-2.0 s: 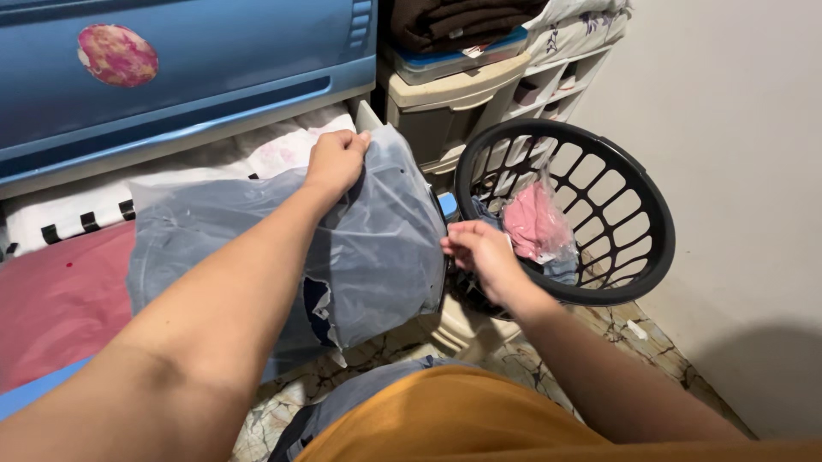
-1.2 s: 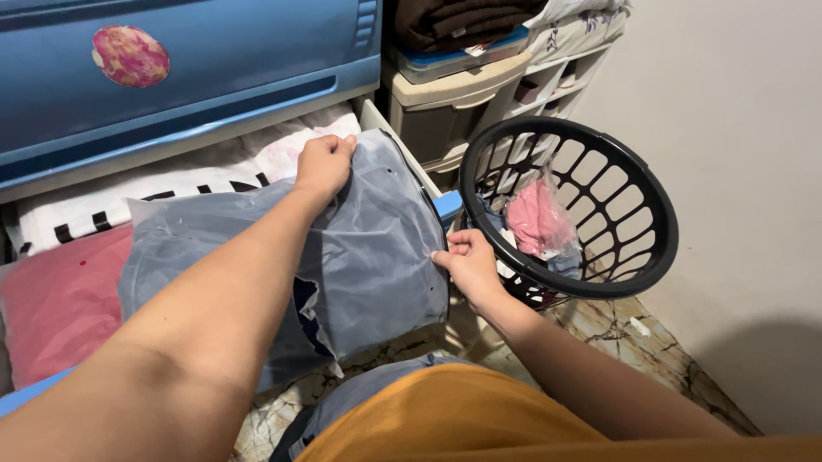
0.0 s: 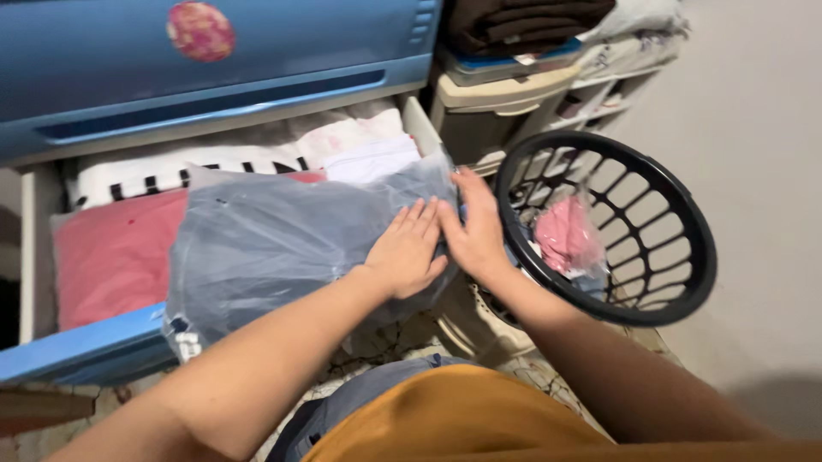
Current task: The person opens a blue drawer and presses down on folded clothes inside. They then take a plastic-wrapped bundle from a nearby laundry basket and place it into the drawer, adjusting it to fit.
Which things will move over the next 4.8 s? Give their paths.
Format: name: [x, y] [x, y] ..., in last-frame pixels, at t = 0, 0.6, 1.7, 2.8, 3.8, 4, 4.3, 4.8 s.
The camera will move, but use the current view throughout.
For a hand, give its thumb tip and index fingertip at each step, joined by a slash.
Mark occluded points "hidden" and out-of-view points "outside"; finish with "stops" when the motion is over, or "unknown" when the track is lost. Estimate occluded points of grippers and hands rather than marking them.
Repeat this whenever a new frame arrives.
folded blue garment in a torn translucent plastic zip bag: [308, 250] [322, 261] [305, 259] [301, 251] stops
left hand: [446, 259]/[439, 205] [237, 197]/[183, 172] [142, 220]/[132, 229] [338, 263]/[308, 249] [291, 252]/[286, 279] [350, 271]/[314, 296] [344, 282]/[315, 293] [327, 285]/[317, 308]
right hand: [447, 208]/[457, 180] [422, 200]/[457, 168] [409, 185]/[413, 193] [415, 165]/[423, 171] [420, 180]/[434, 187] [419, 179]/[433, 187] [425, 170]/[436, 175] [417, 186]/[431, 194]

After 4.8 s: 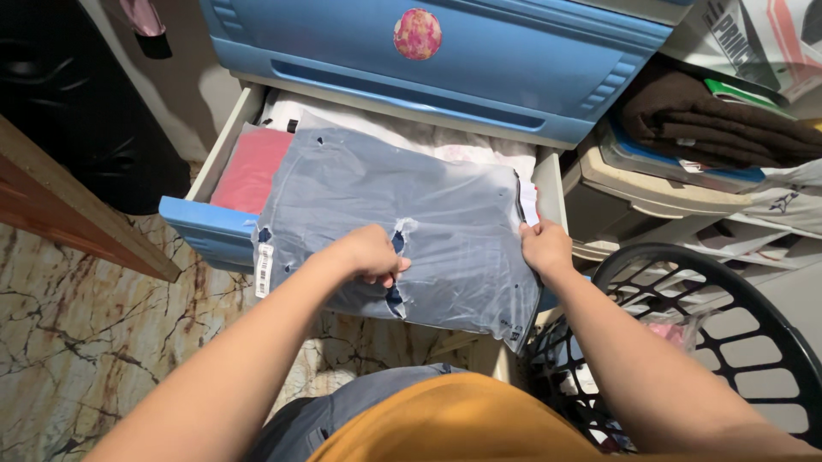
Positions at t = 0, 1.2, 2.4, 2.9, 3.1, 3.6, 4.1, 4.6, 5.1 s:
left hand: [408, 266]/[391, 280] [322, 172]/[307, 186] [319, 172]/[309, 190] [279, 150]/[287, 186] [279, 147]/[287, 183] [312, 171]/[291, 184] [302, 171]/[292, 189] [321, 197]/[288, 170] [314, 190]/[279, 188]
right hand: [522, 226]/[531, 239] [496, 210]/[499, 221] [509, 225]/[510, 227] [535, 204]/[537, 222] [533, 201]/[537, 216] [540, 215]/[543, 230] [538, 220]/[542, 232] [536, 220]/[544, 222] [534, 237]/[538, 243]

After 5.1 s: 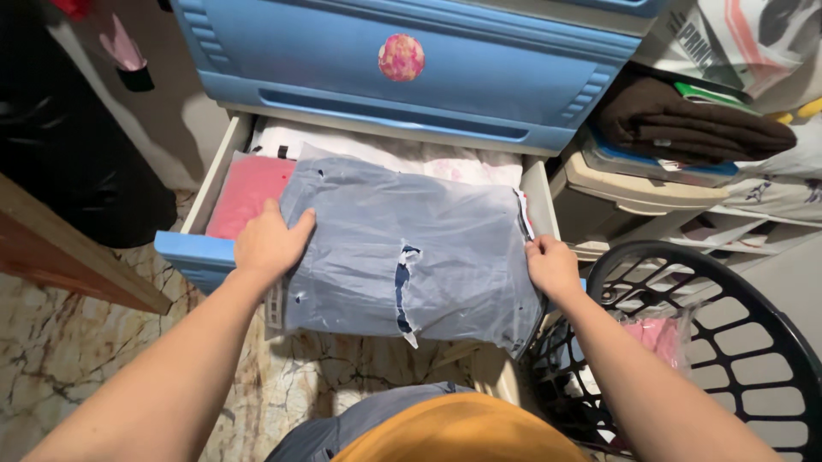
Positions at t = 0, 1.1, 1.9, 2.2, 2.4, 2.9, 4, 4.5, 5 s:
folded blue garment in a torn translucent plastic zip bag: [408, 253] [372, 246] [369, 245] [369, 245] [366, 246] [366, 244] [376, 253] [376, 245] [370, 247]
left hand: [311, 215]/[275, 215] [262, 197]/[243, 199] [261, 195]/[241, 196] [260, 196]/[239, 200] [262, 195]/[239, 196] [263, 187]/[242, 190] [261, 163]/[259, 173] [278, 140]/[263, 153] [284, 178]/[275, 197]
right hand: [529, 243]/[533, 249] [504, 227]/[506, 234] [498, 229]/[499, 236] [496, 230]/[496, 236] [496, 231]/[498, 238] [503, 220]/[501, 225] [497, 205]/[487, 212] [483, 190]/[477, 196] [484, 205]/[466, 221]

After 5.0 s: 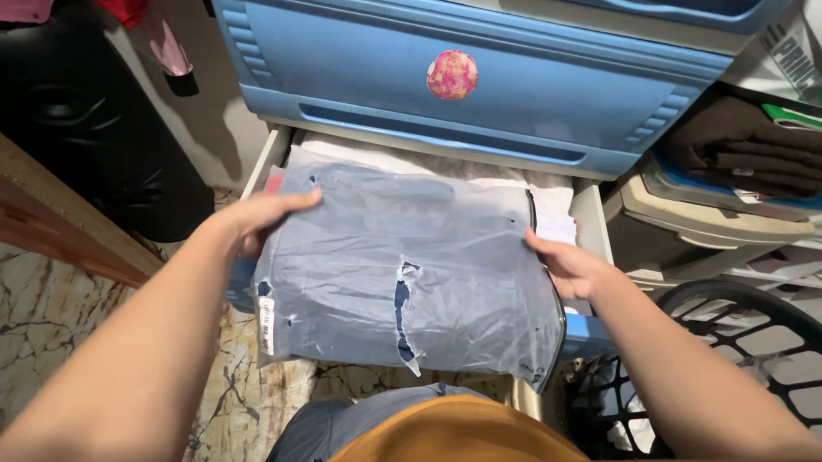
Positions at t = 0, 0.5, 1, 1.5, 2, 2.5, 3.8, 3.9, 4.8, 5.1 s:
folded blue garment in a torn translucent plastic zip bag: [406, 272] [413, 266] [407, 272] [422, 268] [454, 112] [421, 249] [422, 264] [420, 264] [419, 254] [412, 257]
left hand: [324, 199]/[313, 215] [319, 194]/[323, 205] [308, 202]/[309, 211] [310, 207]/[317, 211] [286, 53]/[297, 37] [279, 251]/[284, 251] [398, 246]/[378, 203] [383, 237]/[365, 195] [315, 206]/[302, 222] [301, 189]/[305, 216]
right hand: [528, 233]/[507, 248] [530, 262]/[515, 249] [514, 265]/[508, 261] [548, 246]/[529, 247] [606, 141]/[605, 116] [576, 278]/[549, 269] [484, 272]/[505, 244] [495, 272]/[515, 247] [535, 253]/[521, 259] [544, 248]/[521, 249]

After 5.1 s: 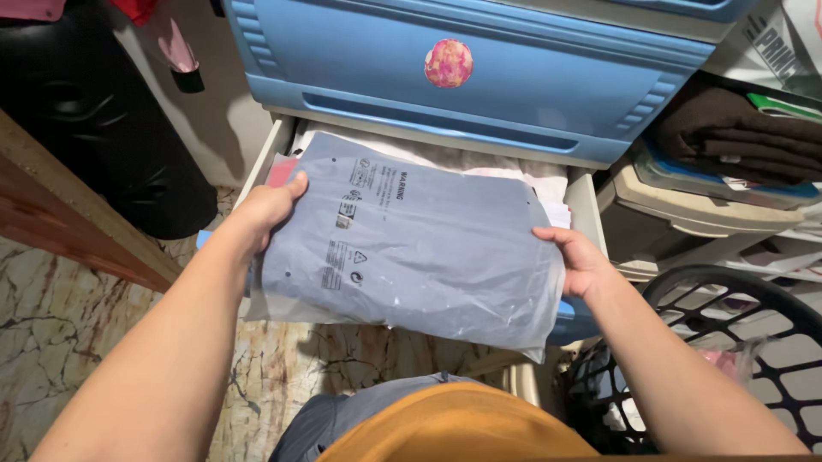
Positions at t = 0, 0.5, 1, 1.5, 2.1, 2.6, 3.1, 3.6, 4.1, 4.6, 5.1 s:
folded blue garment in a torn translucent plastic zip bag: [411, 241] [411, 252] [415, 252] [417, 250] [413, 251] [417, 257] [449, 204] [421, 181] [406, 241] [403, 249] [404, 254]
left hand: [302, 176]/[306, 204] [287, 181]/[275, 211] [301, 190]/[287, 219] [303, 184]/[291, 215] [302, 187]/[290, 204] [312, 198]/[313, 212] [304, 159]/[317, 159] [266, 109]/[279, 121] [293, 209]/[303, 196] [306, 199]/[318, 187] [304, 194]/[312, 174]
right hand: [538, 231]/[517, 234] [526, 231]/[510, 239] [524, 235]/[508, 242] [527, 236]/[510, 244] [528, 243]/[513, 248] [531, 239]/[513, 242] [592, 172]/[572, 163] [607, 192]/[599, 185] [541, 221]/[537, 237] [522, 214]/[514, 231] [508, 205]/[505, 217]

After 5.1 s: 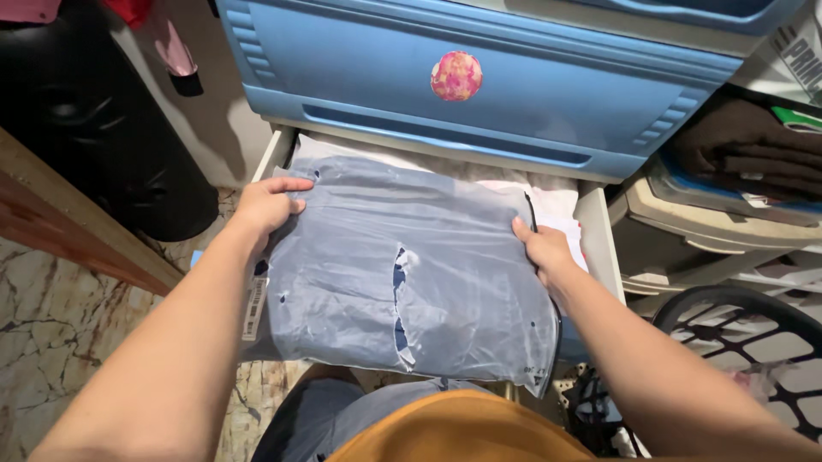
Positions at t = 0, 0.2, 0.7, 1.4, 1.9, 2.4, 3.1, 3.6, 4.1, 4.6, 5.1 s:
folded blue garment in a torn translucent plastic zip bag: [406, 269] [404, 267] [399, 257] [375, 247] [379, 249] [391, 249] [472, 280] [522, 286] [473, 281] [472, 280] [490, 296]
left hand: [303, 206]/[312, 185] [301, 206]/[307, 185] [335, 189]/[330, 162] [366, 196]/[346, 158] [365, 199]/[345, 158] [366, 196]/[343, 156] [433, 203]/[417, 157] [423, 245]/[414, 233] [389, 253]/[377, 249] [458, 225]/[440, 222] [415, 261]/[427, 273]
right hand: [515, 220]/[512, 231] [515, 217]/[512, 227] [478, 207]/[508, 176] [370, 223]/[391, 183] [412, 230]/[422, 197] [503, 253]/[495, 269] [591, 305]/[577, 295] [652, 283]/[660, 268] [592, 256]/[623, 233] [574, 337]/[566, 336] [620, 281]/[617, 268]

